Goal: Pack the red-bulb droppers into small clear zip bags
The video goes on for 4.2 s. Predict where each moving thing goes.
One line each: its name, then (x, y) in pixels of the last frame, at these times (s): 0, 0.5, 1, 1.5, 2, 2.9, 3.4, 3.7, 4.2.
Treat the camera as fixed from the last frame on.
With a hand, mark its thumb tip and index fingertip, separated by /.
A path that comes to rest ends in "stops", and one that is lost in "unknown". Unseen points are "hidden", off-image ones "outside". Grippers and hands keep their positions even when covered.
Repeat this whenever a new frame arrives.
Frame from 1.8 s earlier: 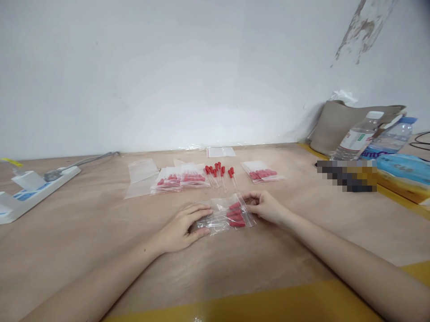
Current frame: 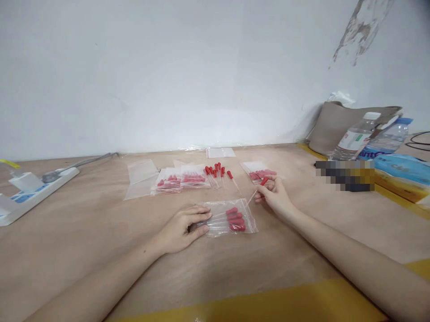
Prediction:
small clear zip bag: (227, 218) (227, 216) (225, 217) (226, 216) (235, 208) (254, 173) stops
small clear zip bag: (142, 171) (142, 171) (142, 171) (142, 171) (142, 171) (142, 170) (166, 171) (193, 171) (232, 222)
red-bulb dropper: (257, 191) (240, 202) (227, 208) hidden hidden hidden hidden hidden hidden
red-bulb dropper: (232, 180) (232, 180) (232, 180) (232, 180) (232, 180) (232, 180) (230, 179) (247, 176) (263, 191)
left hand: (207, 228)/(215, 216) (207, 229)/(214, 210) (207, 227)/(216, 209) (207, 227)/(216, 211) (206, 227)/(214, 210) (141, 178)/(138, 172) unknown
right hand: (255, 186)/(265, 178) (247, 202)/(252, 200) (239, 203)/(239, 203) (243, 200)/(236, 202) (244, 197)/(240, 197) (261, 169)/(270, 165) (232, 182)/(234, 173) (246, 176)/(253, 162) (261, 188)/(270, 178)

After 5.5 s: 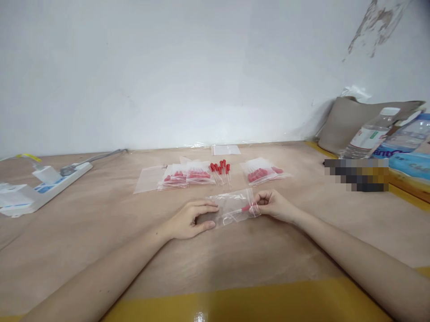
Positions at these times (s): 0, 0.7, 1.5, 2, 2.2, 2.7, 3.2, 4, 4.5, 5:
red-bulb dropper: (228, 173) (228, 173) (228, 173) (229, 168) (236, 169) (262, 171) (265, 190) (239, 207) (236, 209) (235, 209)
right hand: (252, 210)/(254, 209) (250, 209)/(247, 209) (248, 186)/(250, 185) (224, 170)/(226, 170) unknown

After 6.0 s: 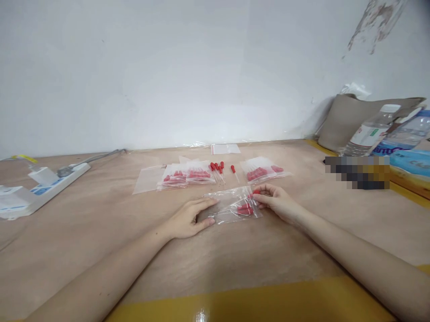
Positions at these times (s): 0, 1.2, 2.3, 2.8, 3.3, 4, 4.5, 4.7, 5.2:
red-bulb dropper: (247, 198) (235, 206) (234, 210) (233, 210) (234, 210) hidden hidden hidden hidden
red-bulb dropper: (235, 174) (235, 174) (235, 174) (234, 172) (263, 188) (235, 205) (231, 203) stops
red-bulb dropper: hidden hidden hidden hidden (222, 170) (222, 170) (222, 170) (222, 170) (233, 167)
right hand: (251, 196)/(257, 192) (250, 200)/(248, 205) (250, 188)/(255, 190) (230, 170)/(230, 167) (263, 184)/(269, 178) (244, 201)/(250, 200) (246, 184)/(248, 184) (226, 171)/(225, 171) (231, 164)/(233, 154)

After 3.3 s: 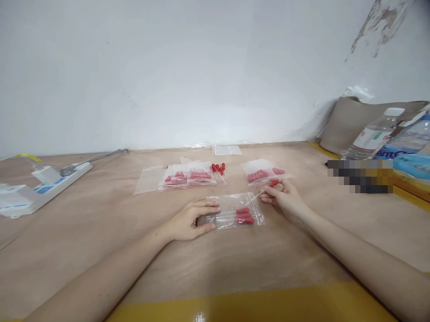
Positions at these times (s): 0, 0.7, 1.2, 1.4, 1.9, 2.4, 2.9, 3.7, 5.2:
small clear zip bag: (234, 211) (233, 209) (233, 207) (233, 208) (232, 209) (235, 208) (234, 210) (233, 209) (256, 174)
red-bulb dropper: (265, 191) (236, 207) (232, 206) (233, 207) (232, 206) (234, 206) hidden hidden hidden
red-bulb dropper: (223, 171) (223, 171) (223, 171) (223, 171) (234, 168) (262, 187) (239, 201) (230, 202) hidden
left hand: (215, 228)/(223, 210) (215, 227)/(223, 205) (215, 226)/(224, 207) (215, 227)/(224, 208) (215, 228)/(223, 208) (214, 226)/(222, 203) (215, 226)/(222, 200) (215, 227)/(223, 205) (143, 176)/(144, 174)
right hand: (264, 186)/(271, 180) (245, 203)/(251, 202) (248, 186)/(249, 186) (227, 172)/(226, 172) (233, 166)/(234, 155) (260, 185)/(270, 179) (247, 198)/(249, 195) (247, 192)/(245, 193) (262, 176)/(269, 174)

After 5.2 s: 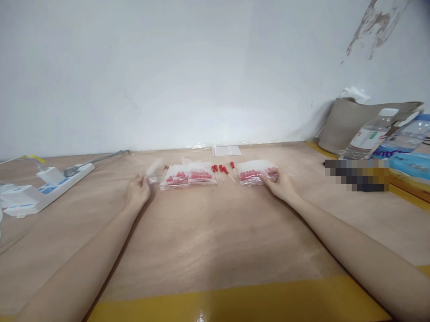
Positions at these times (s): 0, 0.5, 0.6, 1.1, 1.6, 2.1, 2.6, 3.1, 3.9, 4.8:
small clear zip bag: (152, 174) (231, 215) (237, 215) (226, 207) stops
red-bulb dropper: (233, 170) (233, 170) (233, 170) (234, 169) (238, 163) (256, 182) (253, 186) (235, 203) (240, 200) (231, 204)
left hand: (146, 176)/(146, 174) (207, 221)/(223, 211) (209, 221)/(223, 209) (208, 220)/(214, 207) (207, 220)/(213, 208) (208, 221)/(214, 207) (209, 220)/(214, 206) (210, 222)/(216, 202) (210, 222)/(220, 212) (211, 223)/(216, 202)
right hand: (262, 175)/(269, 174) (265, 175)/(269, 173) (267, 173)/(269, 169) (231, 168)/(233, 166) (234, 159)/(236, 161) (258, 179)/(267, 171) (256, 182)/(263, 175) (245, 202)/(247, 199) (245, 203)/(248, 198) (246, 206)/(243, 201)

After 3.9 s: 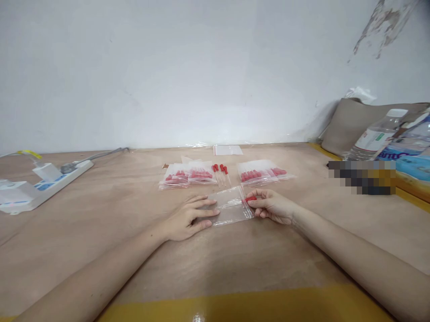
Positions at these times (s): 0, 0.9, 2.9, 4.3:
red-bulb dropper: (243, 202) (233, 206) (228, 219) (230, 218)
red-bulb dropper: (228, 175) (228, 175) (230, 171) (248, 198)
left hand: (210, 223)/(220, 213) (211, 224)/(216, 202) (207, 228)/(218, 208) (209, 227)/(218, 205)
right hand: (247, 204)/(250, 199) (247, 207)/(244, 202) (229, 169)/(232, 168) (255, 196)/(255, 192)

